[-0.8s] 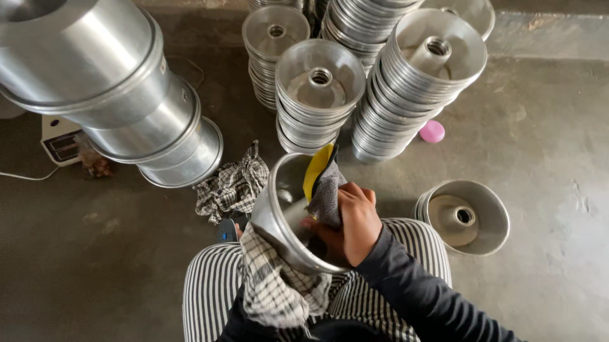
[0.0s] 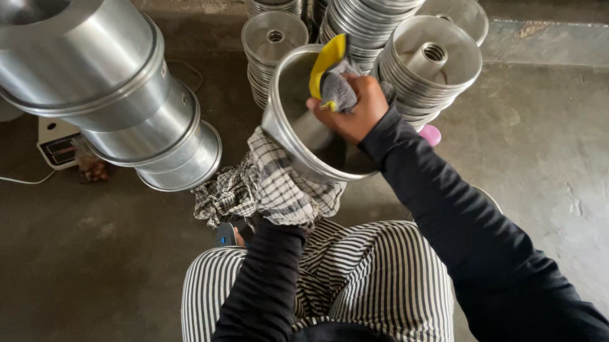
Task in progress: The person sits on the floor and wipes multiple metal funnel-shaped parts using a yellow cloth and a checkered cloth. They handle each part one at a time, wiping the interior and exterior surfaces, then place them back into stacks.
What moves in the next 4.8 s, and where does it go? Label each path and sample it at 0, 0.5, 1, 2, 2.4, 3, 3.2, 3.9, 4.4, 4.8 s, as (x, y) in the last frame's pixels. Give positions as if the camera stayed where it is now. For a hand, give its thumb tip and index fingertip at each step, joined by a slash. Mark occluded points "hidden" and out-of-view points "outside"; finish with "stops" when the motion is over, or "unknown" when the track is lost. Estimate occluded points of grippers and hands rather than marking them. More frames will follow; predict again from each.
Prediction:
aluminum tube cake pan: (322, 116) (324, 113) (299, 113) (348, 56) (339, 30) (335, 37) (322, 46) (329, 100) (332, 121) (345, 121)
yellow and gray cloth: (332, 76) (336, 78) (313, 88) (372, 20) (367, 9) (362, 16) (344, 30) (359, 75) (343, 105) (353, 101)
black-and-white checkered cloth: (288, 185) (294, 183) (278, 169) (281, 142) (319, 101) (278, 71) stops
left hand: (306, 172)/(298, 154) (309, 180)/(302, 162) (297, 164)/(290, 148) (268, 117)/(266, 97) (278, 49)/(296, 43) (262, 60)/(300, 57) (272, 80)/(295, 61) (288, 130)/(311, 109) (273, 155)/(298, 124) (277, 143)/(306, 117)
right hand: (312, 110)/(323, 97) (315, 114)/(331, 100) (315, 136)/(322, 119) (371, 71)/(368, 61) (356, 59)/(360, 53) (352, 74)/(351, 63) (331, 104)/(334, 85) (315, 121)/(327, 123) (340, 82)/(349, 47) (353, 74)/(367, 47)

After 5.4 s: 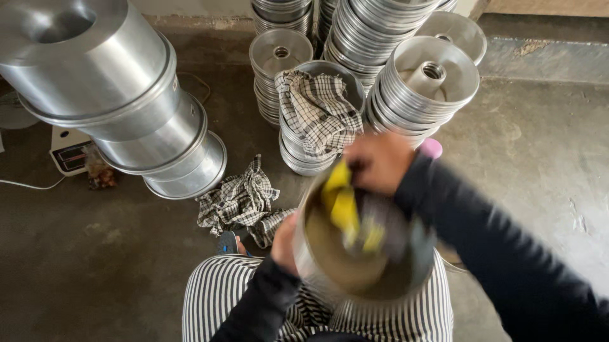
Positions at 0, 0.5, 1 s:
aluminum tube cake pan: (362, 236) (314, 323) outside
yellow and gray cloth: (356, 211) (309, 317) (330, 328)
left hand: (296, 218)/(328, 205) (305, 264)/(317, 252) (329, 278)/(342, 265)
right hand: (352, 177)/(346, 159) (316, 276)/(312, 257) (336, 284)/(329, 263)

